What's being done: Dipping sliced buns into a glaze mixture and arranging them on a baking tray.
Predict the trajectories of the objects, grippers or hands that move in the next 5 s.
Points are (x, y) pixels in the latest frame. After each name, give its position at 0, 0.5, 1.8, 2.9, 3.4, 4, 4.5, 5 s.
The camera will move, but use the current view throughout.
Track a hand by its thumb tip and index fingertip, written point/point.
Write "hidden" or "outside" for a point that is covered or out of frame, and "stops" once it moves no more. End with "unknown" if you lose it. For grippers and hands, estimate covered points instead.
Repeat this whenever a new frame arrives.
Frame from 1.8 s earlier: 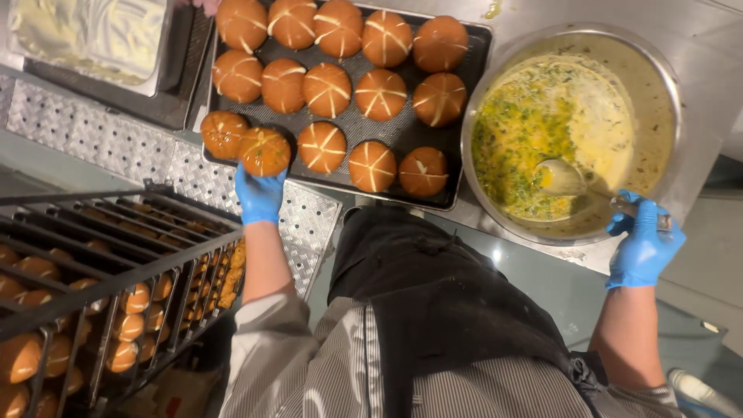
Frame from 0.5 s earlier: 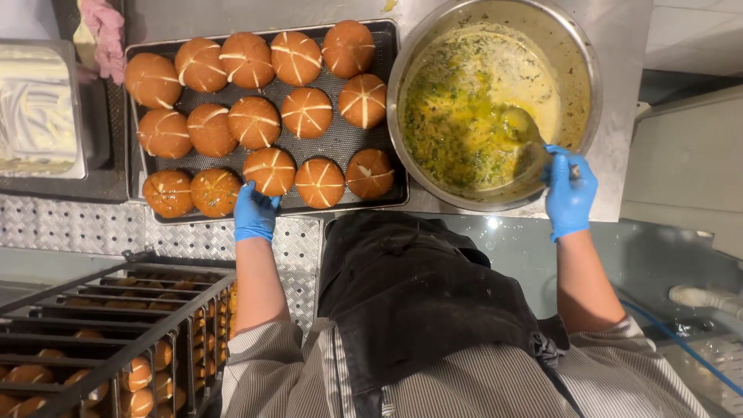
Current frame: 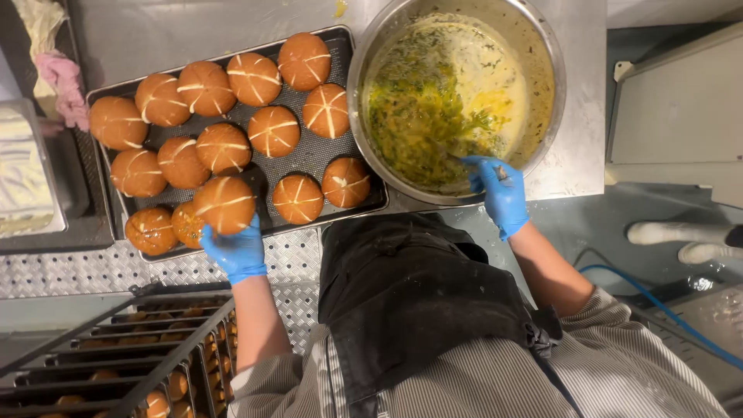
metal ladle: (453, 156) (455, 145) (498, 132) (479, 112) (443, 129) (494, 147) (485, 145) (516, 137)
round scored bun: (225, 206) (286, 154) (419, 148) (234, 218) stops
round scored bun: (298, 199) (298, 199) (298, 199) (298, 199) (298, 199) (304, 195) (278, 208) (398, 132)
left hand: (206, 225)/(213, 199) (243, 171)/(269, 120) (412, 160)/(419, 131) (222, 225)/(229, 209) (251, 241)/(264, 229) (289, 210)/(291, 205) (253, 226)/(261, 194) (384, 139)/(393, 100)
right hand: (484, 160)/(469, 160) (486, 166)/(474, 163) (541, 140)/(530, 140) (529, 98)/(519, 102) (472, 124)/(458, 126) (522, 157)/(517, 160) (539, 149)/(522, 150) (564, 146)/(549, 144)

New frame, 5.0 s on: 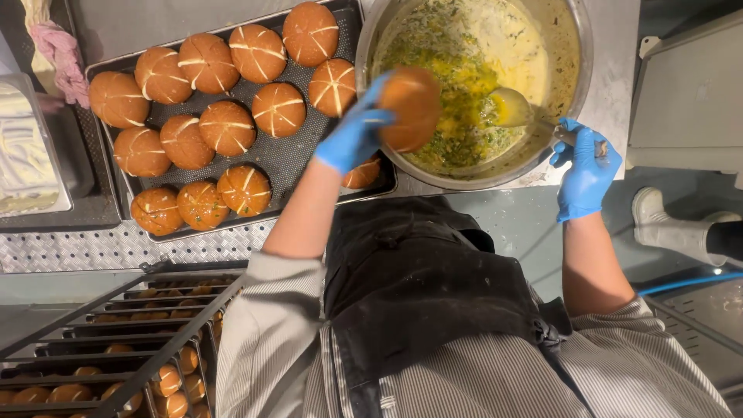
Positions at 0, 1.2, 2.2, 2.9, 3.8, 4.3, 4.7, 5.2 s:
metal ladle: (534, 118) (531, 118) (489, 111) (481, 32) (543, 113) (568, 126) (565, 125) (561, 126)
round scored bun: (407, 109) (415, 108) (286, 179) (292, 191) stops
round scored bun: (362, 172) (362, 172) (362, 172) (358, 147) (373, 134) (447, 90) (462, 114) (415, 112)
left hand: (393, 117)/(404, 74) (385, 107)/(410, 94) (302, 198)/(300, 185) (343, 161)/(349, 152) (327, 134)/(363, 109) (446, 91)/(439, 51) (452, 137)/(466, 90) (434, 134)/(394, 89)
right hand: (586, 130)/(570, 127) (589, 121)/(573, 121) (522, 120)/(509, 117) (509, 46)/(499, 45) (585, 131)/(569, 130) (614, 140)/(598, 133) stops

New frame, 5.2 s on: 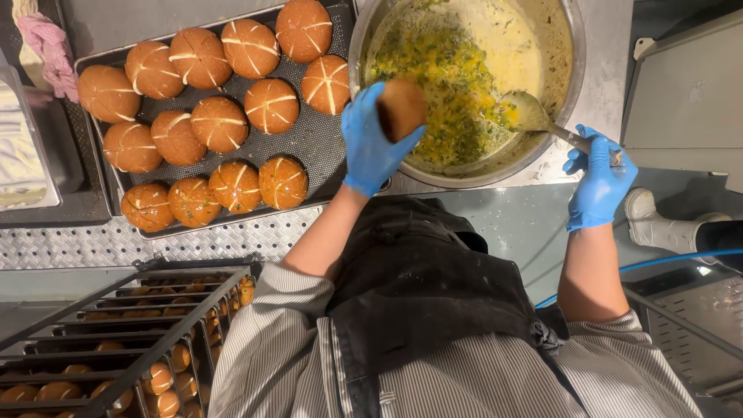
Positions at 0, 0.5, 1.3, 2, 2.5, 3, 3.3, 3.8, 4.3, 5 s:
metal ladle: (550, 125) (536, 120) (448, 117) (496, 121) (491, 114) (456, 130) (504, 110) (514, 104) stops
round scored bun: (399, 110) (317, 141) (325, 157) (327, 179) stops
round scored bun: (132, 146) (132, 146) (132, 146) (132, 146) (144, 157) (141, 150) (100, 159) (236, 110) (430, 108) (413, 116)
left hand: (422, 132)/(382, 86) (294, 148)/(317, 126) (330, 182)/(333, 174) (316, 188)/(321, 178) (124, 161)/(132, 143) (126, 153)/(132, 134) (87, 187)/(88, 161) (196, 136)/(230, 82) (427, 114)/(437, 87) (420, 144)/(406, 94)
right hand: (599, 138)/(584, 133) (598, 125)/(582, 124) (491, 113)/(475, 112) (543, 130)/(530, 127) (538, 116)/(525, 120) (495, 124)/(482, 125) (557, 110)/(542, 112) (565, 102)/(551, 104) (570, 100)/(555, 105) (568, 91)/(553, 94)

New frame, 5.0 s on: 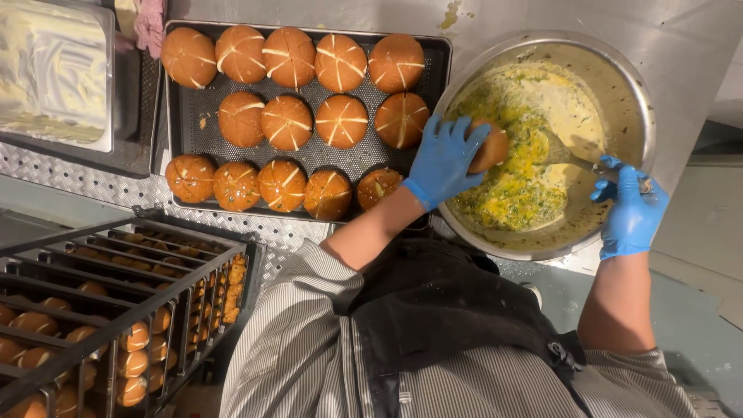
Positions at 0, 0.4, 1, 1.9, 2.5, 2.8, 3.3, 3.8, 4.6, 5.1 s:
metal ladle: (571, 159) (571, 159) (578, 163) (557, 154) (592, 170) (558, 187) (568, 173) (593, 181) (584, 174) (585, 173)
round scored bun: (484, 146) (444, 134) (198, 113) (206, 115) stops
round scored bun: (241, 118) (241, 118) (241, 118) (262, 112) (235, 98) (230, 97) (414, 100) (499, 150) (489, 139) (333, 105)
left hand: (479, 173)/(484, 125) (429, 133)/(435, 111) (167, 112)/(184, 92) (239, 116)/(251, 104) (211, 113)/(217, 91) (188, 129)/(200, 90) (360, 83)/(401, 72) (486, 159)/(500, 137) (482, 161)/(485, 116) (308, 106)/(324, 88)
right hand: (628, 166)/(612, 164) (629, 170)/(614, 167) (638, 177)/(624, 171) (586, 169)/(571, 163) (626, 194)/(612, 193) (594, 199)/(577, 198) (604, 189)/(586, 191) (641, 202)/(623, 202) (636, 193)/(622, 188) (646, 190)/(629, 186)

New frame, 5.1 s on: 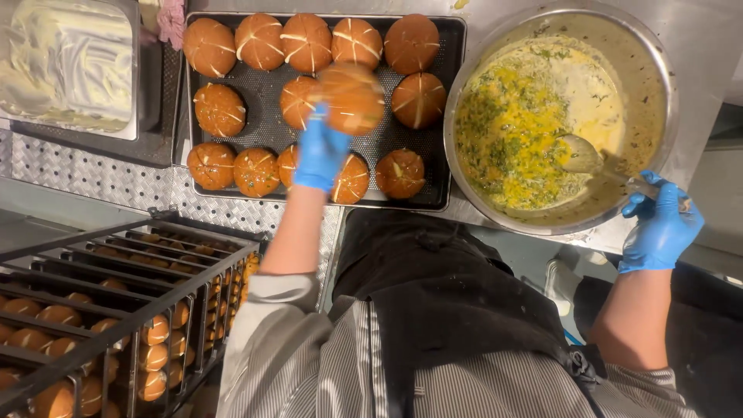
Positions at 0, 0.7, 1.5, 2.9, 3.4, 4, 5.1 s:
round scored bun: (348, 99) (272, 98) (265, 120) stops
round scored bun: (300, 102) (300, 102) (315, 99) (538, 126) (511, 167) (488, 164) (319, 103)
left hand: (322, 102)/(337, 85) (248, 98)/(263, 85) (302, 104)/(308, 98) (536, 147)/(543, 100) (503, 163)/(515, 145) (478, 192)/(486, 144) (295, 105)/(309, 92)
right hand: (669, 187)/(650, 183) (673, 183)/(657, 178) (661, 183)/(648, 176) (669, 188)/(653, 184) (673, 190)/(652, 189) (673, 175)/(656, 170) (678, 171)/(661, 167)

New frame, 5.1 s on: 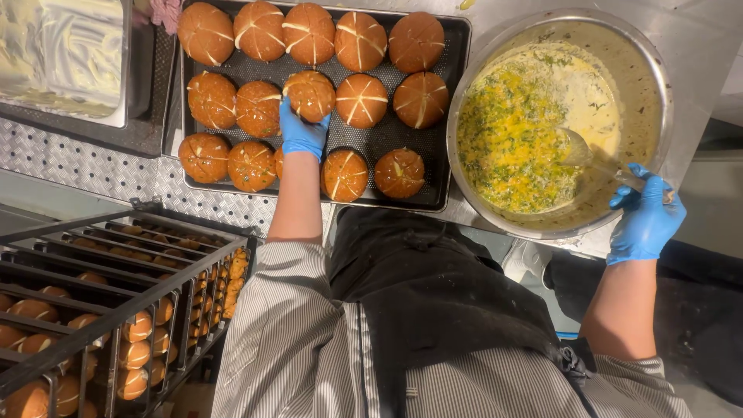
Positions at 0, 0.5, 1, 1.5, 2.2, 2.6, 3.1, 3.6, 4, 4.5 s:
metal ladle: (594, 163) (541, 166) (575, 157) (510, 166) (604, 176) (602, 184) (596, 177) (585, 161) stops
round scored bun: (309, 95) (300, 108) stops
round scored bun: (361, 101) (361, 101) (363, 95) (397, 93) (533, 136) (525, 148) (505, 158) (479, 162) (474, 158) (390, 118)
left hand: (285, 96)/(299, 84) (339, 114)/(349, 109) (341, 106)/(345, 95) (331, 106)/(362, 77) (509, 161)/(528, 119) (487, 164)/(509, 135) (481, 186)/(494, 142) (481, 184)/(483, 133) (486, 179)/(477, 132) (372, 120)/(388, 101)
right hand: (658, 176)/(643, 171) (569, 166)/(551, 161) (609, 178)/(595, 173) (555, 171)/(534, 170) (655, 201)/(637, 196) (651, 208)/(635, 207) (646, 195)/(631, 190) (640, 174)/(625, 174) (645, 171)/(632, 170) (646, 175)/(633, 175)

